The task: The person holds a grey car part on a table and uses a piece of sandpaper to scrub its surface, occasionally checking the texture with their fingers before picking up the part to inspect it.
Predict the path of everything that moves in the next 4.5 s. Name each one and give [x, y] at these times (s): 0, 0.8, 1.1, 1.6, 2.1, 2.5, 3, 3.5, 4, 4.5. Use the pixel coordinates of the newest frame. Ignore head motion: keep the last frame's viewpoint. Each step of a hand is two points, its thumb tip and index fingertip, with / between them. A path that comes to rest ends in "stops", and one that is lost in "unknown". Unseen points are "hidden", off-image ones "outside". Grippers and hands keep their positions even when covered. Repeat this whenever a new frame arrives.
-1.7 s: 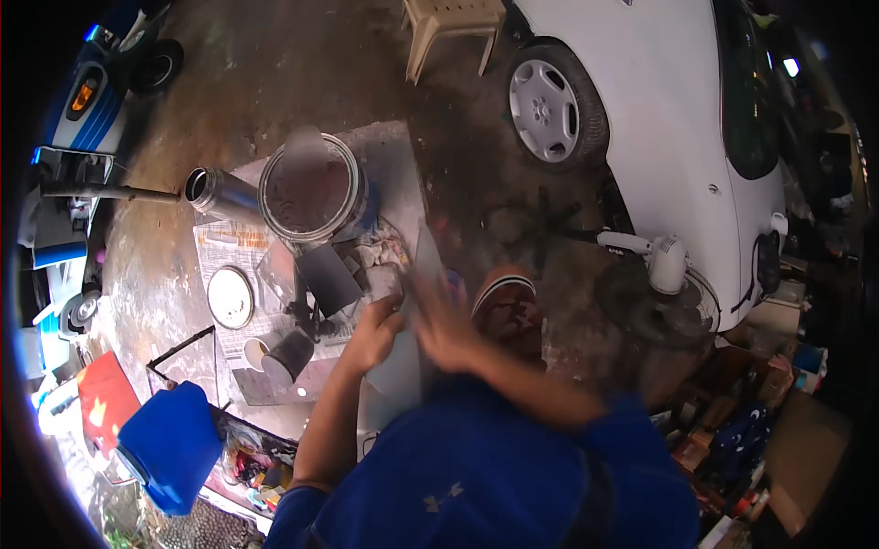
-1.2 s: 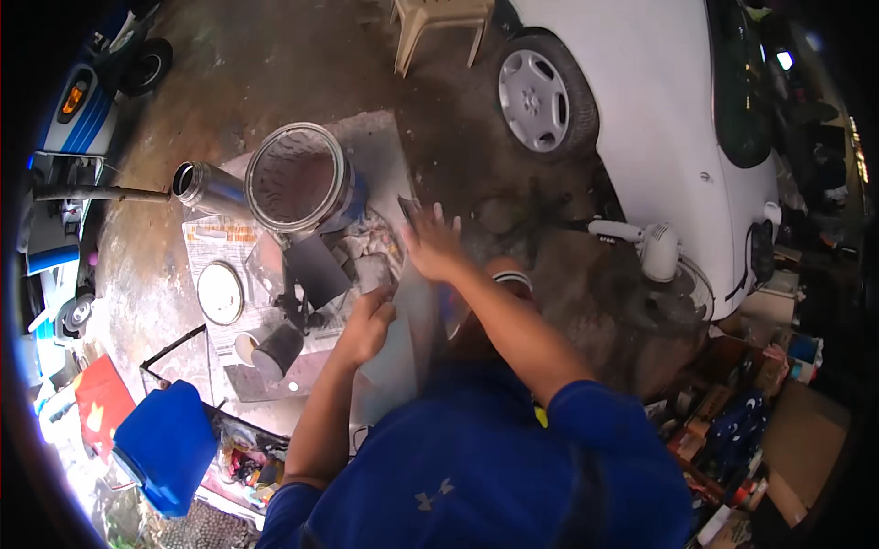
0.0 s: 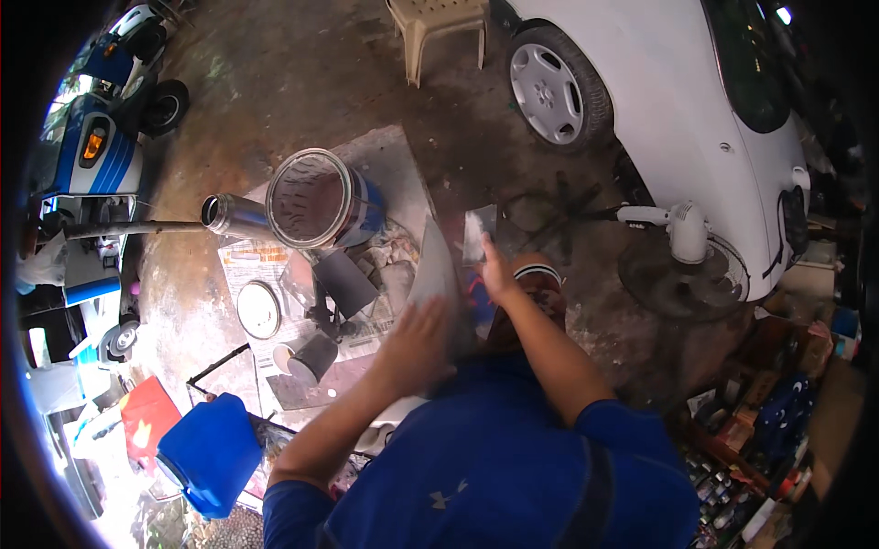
grey curved car part: [431, 316] [413, 328] [420, 322] [426, 330] [427, 329] [429, 328] [419, 331] [416, 331] [430, 328] [420, 334]
folded piece of sandpaper: [479, 233] [427, 305] [431, 291] [435, 267] [431, 256] [427, 251] [421, 284] [414, 312] [419, 232] [419, 287]
left hand: [452, 365]/[446, 306] [429, 355]/[388, 298] [434, 351]/[392, 295] [440, 352]/[400, 295] [441, 352]/[398, 293] [438, 355]/[399, 299] [439, 356]/[395, 303] [434, 352]/[384, 298] [441, 353]/[370, 291] [440, 356]/[371, 296]
right hand: [484, 237]/[468, 236] [430, 340]/[431, 295] [436, 316]/[432, 279] [434, 298]/[439, 259] [428, 282]/[436, 246] [430, 286]/[432, 247] [423, 310]/[422, 273] [421, 337]/[415, 301] [422, 264]/[423, 230] [426, 310]/[420, 275]

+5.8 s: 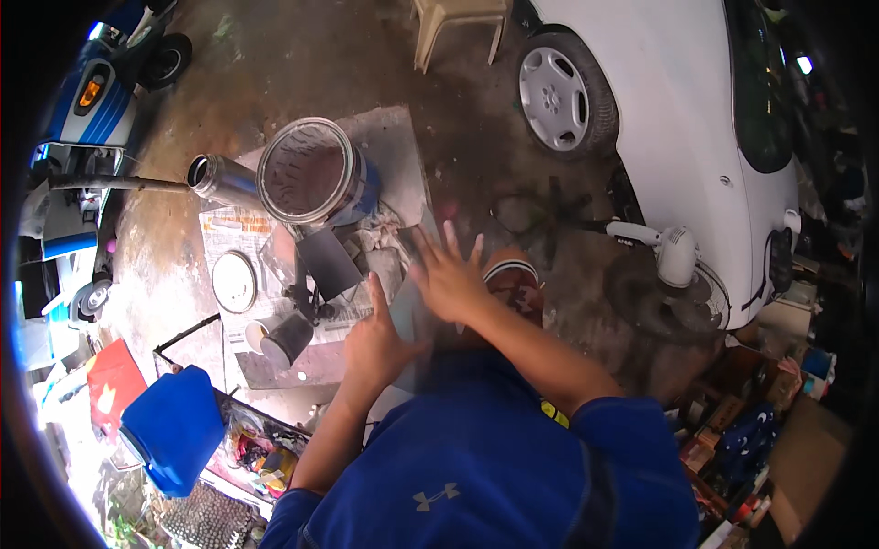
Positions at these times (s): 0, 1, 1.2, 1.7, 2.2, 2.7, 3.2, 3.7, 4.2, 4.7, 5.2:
grey curved car part: [413, 323] [410, 318] [420, 314] [407, 320] [400, 319] [390, 307] [398, 281] [407, 279] [394, 283] stops
folded piece of sandpaper: [412, 243] [423, 291] [426, 224] [418, 275] [459, 218] [463, 233] [466, 244] [465, 246] [464, 253] [464, 252] [461, 260]
left hand: [422, 343]/[363, 275] [424, 344]/[361, 278] [424, 347]/[370, 274] [423, 350]/[368, 281] [439, 300]/[420, 244] [378, 299]/[348, 293] [369, 266]/[360, 267] [453, 260]/[436, 209] [419, 298]/[389, 239] [446, 270]/[439, 216] [418, 298]/[391, 241]
right hand: [414, 290]/[420, 249] [421, 323]/[426, 280] [420, 258]/[431, 221] [413, 308]/[422, 269] [465, 222]/[453, 221] [462, 237]/[461, 238] [474, 247]/[460, 240] [472, 247]/[453, 246] [481, 251]/[455, 248] [483, 247]/[458, 243] [477, 259]/[449, 257]

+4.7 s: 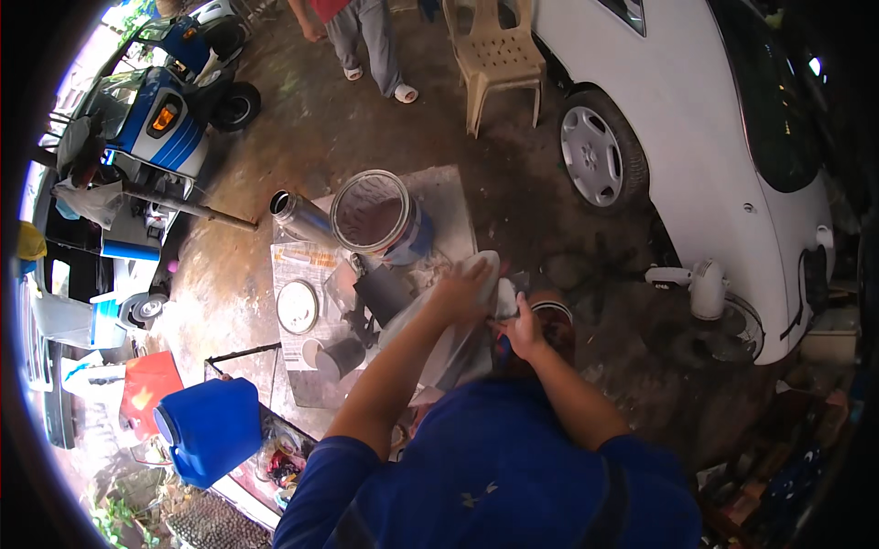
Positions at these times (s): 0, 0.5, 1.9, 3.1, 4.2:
folded piece of sandpaper: [505, 298] [502, 304] [442, 330] [469, 292] [471, 277]
left hand: [488, 313]/[483, 264] [461, 334]/[440, 283] [454, 371]/[416, 320] [461, 372]/[414, 320] [455, 376]/[416, 313]
right hand: [522, 292]/[500, 290] [516, 303]/[492, 302] [442, 348]/[446, 316] [455, 320]/[465, 297] [458, 293]/[468, 268]

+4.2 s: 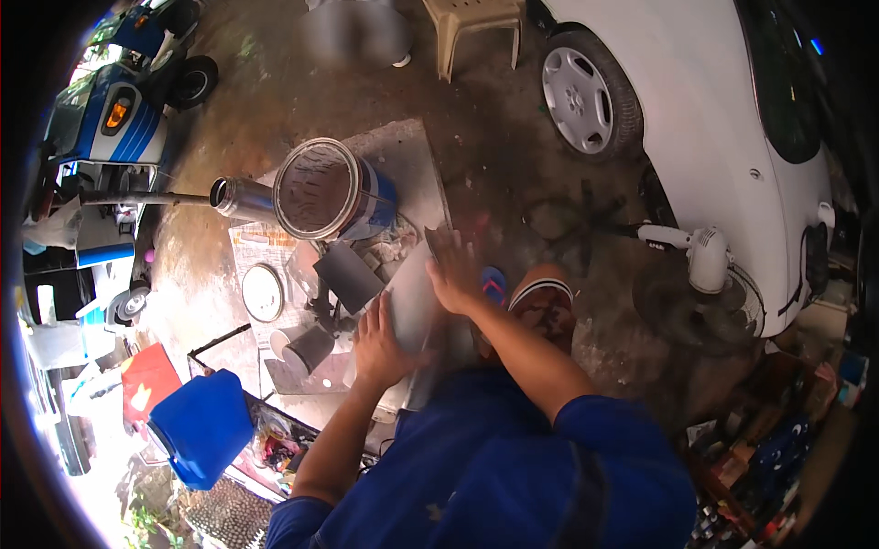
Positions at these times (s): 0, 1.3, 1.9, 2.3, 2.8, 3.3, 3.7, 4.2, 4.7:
grey curved car part: [415, 313] [410, 313] [410, 314] [409, 311] [408, 308] [405, 313] [421, 311] [384, 317] [404, 319]
folded piece of sandpaper: [441, 244] [431, 291] [432, 292] [439, 257] [436, 298] [498, 241] [437, 249] [464, 196] [485, 195]
right hand: [428, 264]/[437, 234] [424, 320]/[425, 283] [426, 321]/[420, 286] [426, 290]/[424, 260] [427, 322]/[423, 289] [505, 249]/[494, 240] [439, 268]/[440, 258] [472, 211]/[472, 210] [493, 198]/[477, 189]

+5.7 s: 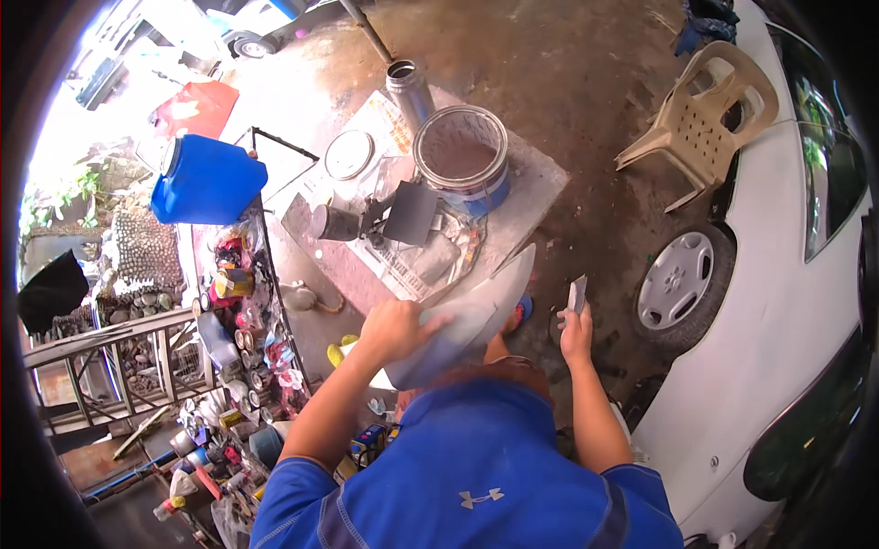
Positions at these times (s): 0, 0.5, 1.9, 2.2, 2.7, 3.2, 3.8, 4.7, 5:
grey curved car part: [460, 323] [478, 353] [734, 318] [736, 264] [625, 164] [557, 174] [532, 208] [541, 226] [529, 233]
folded piece of sandpaper: [577, 295] [490, 345] [784, 294] [771, 247] [710, 140] [735, 85] [812, 99] [581, 170] [561, 181]
left hand: [449, 322]/[408, 328] [451, 347]/[423, 357] [737, 325]/[719, 321] [729, 283]/[718, 270] [667, 163]/[633, 157] [584, 189]/[549, 195] [550, 189]/[518, 197] [554, 224]/[520, 220] [544, 222]/[520, 239]
right hand: [571, 311]/[575, 293] [478, 386]/[477, 347] [776, 322]/[767, 286] [767, 272]/[754, 244] [711, 150]/[698, 143] [740, 116]/[757, 86] [811, 119]/[830, 115] [592, 194]/[574, 166] [568, 204]/[552, 180]

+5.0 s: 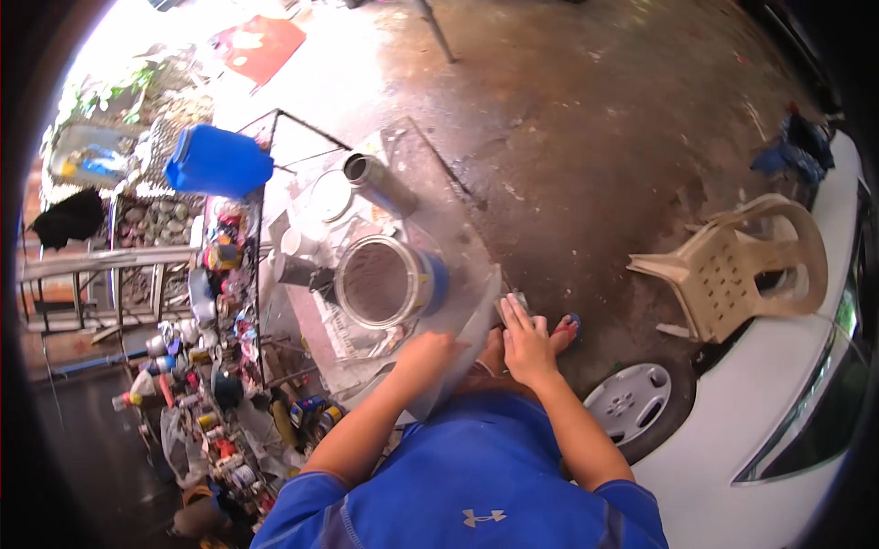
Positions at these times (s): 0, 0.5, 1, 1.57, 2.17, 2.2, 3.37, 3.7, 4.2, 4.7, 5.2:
folded piece of sandpaper: [512, 309] [513, 328] [514, 328] [506, 331] [504, 316] [489, 329] [479, 331] [472, 339] [504, 310] [517, 294] [495, 324]
left hand: [468, 348]/[443, 349] [480, 351]/[469, 343] [477, 354]/[460, 340] [468, 353]/[445, 341] [468, 355]/[444, 336] [466, 356]/[443, 335] [457, 374]/[443, 337] [453, 377]/[443, 336] stops
right hand: [506, 336]/[504, 304] [503, 345]/[515, 308] [507, 326]/[511, 318] [495, 327]/[509, 324] [491, 314]/[504, 314] [480, 325]/[493, 324] [471, 324]/[488, 326] [469, 330]/[487, 329] [486, 309]/[503, 313] [504, 289]/[516, 296] [478, 319]/[499, 320]

